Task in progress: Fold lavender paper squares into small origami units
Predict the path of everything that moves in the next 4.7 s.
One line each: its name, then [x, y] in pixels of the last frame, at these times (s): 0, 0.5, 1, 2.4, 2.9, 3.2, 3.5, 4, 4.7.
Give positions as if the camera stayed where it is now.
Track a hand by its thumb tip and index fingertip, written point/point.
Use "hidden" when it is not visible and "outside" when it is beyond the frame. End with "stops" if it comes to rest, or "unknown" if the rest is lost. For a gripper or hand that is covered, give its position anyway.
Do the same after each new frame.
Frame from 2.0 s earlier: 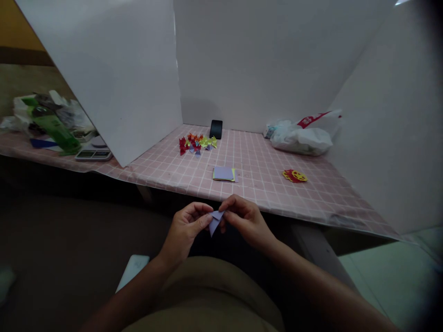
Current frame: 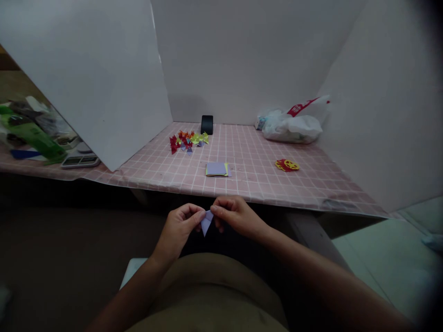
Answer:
folded lavender origami paper: [206, 221] [204, 219] [206, 222] [210, 229] [209, 232] [208, 232] [207, 225] [206, 218] [204, 219]
left hand: [207, 211]/[206, 216] [204, 211]/[202, 218] [207, 213]/[204, 221] [210, 216]/[210, 222] [211, 217]/[209, 228] [211, 217]/[208, 227] [207, 215]/[204, 214] [200, 209]/[201, 218] [201, 211]/[201, 218]
right hand: [209, 209]/[214, 219] [212, 200]/[217, 214] [209, 206]/[214, 218] [205, 212]/[215, 225] [205, 214]/[214, 224] [204, 214]/[214, 224] [204, 211]/[211, 220] [204, 214]/[210, 222] [202, 215]/[209, 223]

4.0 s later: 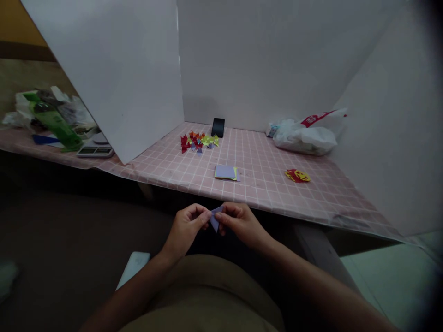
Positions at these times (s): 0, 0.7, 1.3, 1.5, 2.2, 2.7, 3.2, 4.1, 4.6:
right hand: [214, 215]/[219, 224] [212, 216]/[218, 224] [223, 201]/[226, 214] [215, 213]/[218, 218] [212, 219]/[215, 222] [213, 219]/[214, 221] [214, 218]/[215, 221] [215, 214]/[216, 220] [212, 219]/[215, 221]

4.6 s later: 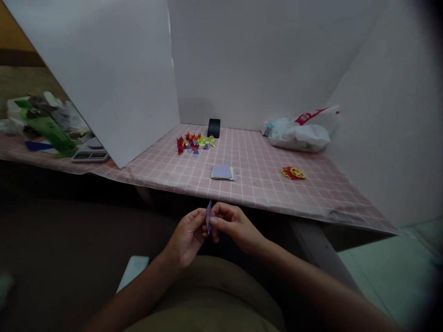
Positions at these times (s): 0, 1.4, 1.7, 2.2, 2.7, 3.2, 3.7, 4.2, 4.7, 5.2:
folded lavender origami paper: [208, 217] [226, 205] [233, 204] [234, 209] [227, 219] [228, 220] [225, 222] stops
left hand: [208, 212]/[209, 219] [221, 207]/[224, 203] [226, 207]/[231, 208] [225, 210]/[230, 209] [227, 205]/[230, 208] [221, 203]/[222, 215] [223, 209]/[220, 215] [221, 210]/[218, 217] stops
right hand: [208, 220]/[211, 222] [233, 205]/[231, 212] [242, 205]/[236, 204] [246, 206]/[237, 208] [229, 215]/[223, 216] [231, 213]/[225, 219] [226, 217]/[221, 221] [231, 219]/[221, 217] [224, 219]/[219, 224] [224, 221]/[216, 218]

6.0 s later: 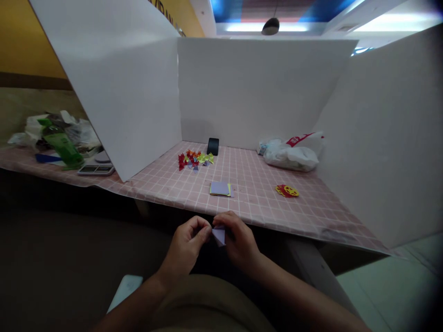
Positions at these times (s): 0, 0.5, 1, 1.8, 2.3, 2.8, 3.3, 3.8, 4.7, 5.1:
folded lavender origami paper: [219, 235] [216, 230] [217, 232] [211, 231] [210, 229] [210, 229] [211, 232] [208, 231] [213, 233] [209, 238]
left hand: [213, 226]/[210, 234] [211, 227]/[212, 239] [214, 231]/[214, 240] [209, 234]/[207, 225] [206, 233]/[206, 233] [204, 236]/[206, 233] [204, 237]/[206, 236] [208, 235]/[201, 222] [207, 238]/[210, 236] [205, 231]/[207, 232]
right hand: [223, 230]/[214, 222] [223, 228]/[215, 220] [221, 230]/[213, 219] [216, 231]/[215, 234] [215, 228]/[215, 226] [215, 228]/[215, 234] [215, 232]/[215, 236] stops

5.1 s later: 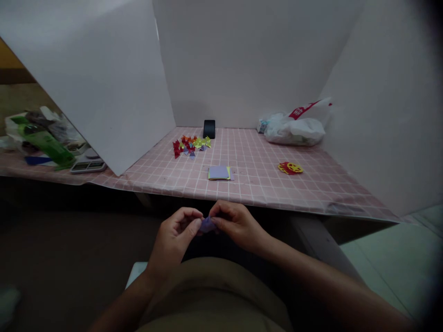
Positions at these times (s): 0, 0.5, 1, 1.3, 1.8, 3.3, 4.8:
folded lavender origami paper: [207, 225] [206, 232] [207, 233] [206, 232] [207, 233] [204, 225] [209, 234]
left hand: [201, 219]/[204, 219] [205, 223]/[205, 227] [204, 224]/[206, 227] [204, 223]/[206, 226] [204, 222]/[206, 226] [199, 215]/[197, 213] [207, 222]/[205, 210]

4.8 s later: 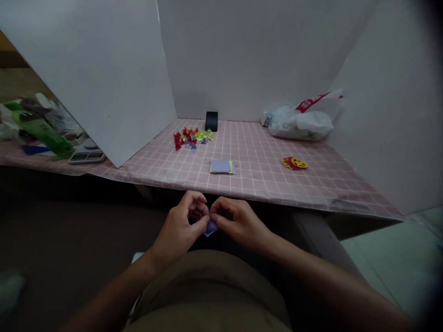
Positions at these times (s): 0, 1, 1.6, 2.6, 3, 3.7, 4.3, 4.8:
folded lavender origami paper: [210, 228] [212, 225] [216, 205] [215, 214] [216, 218] [215, 219] [216, 219] [215, 208]
left hand: [208, 215]/[206, 204] [214, 226]/[217, 208] [218, 208]/[215, 199] [213, 210]/[211, 211] [214, 212]/[208, 217] [214, 212]/[209, 218] [215, 211]/[212, 211] [217, 207]/[212, 200]
right hand: [213, 216]/[212, 221] [214, 214]/[215, 221] [220, 199]/[224, 206] [218, 207]/[219, 213] [216, 208]/[217, 215] [214, 209]/[217, 215] [217, 207]/[218, 215] [219, 201]/[222, 208]

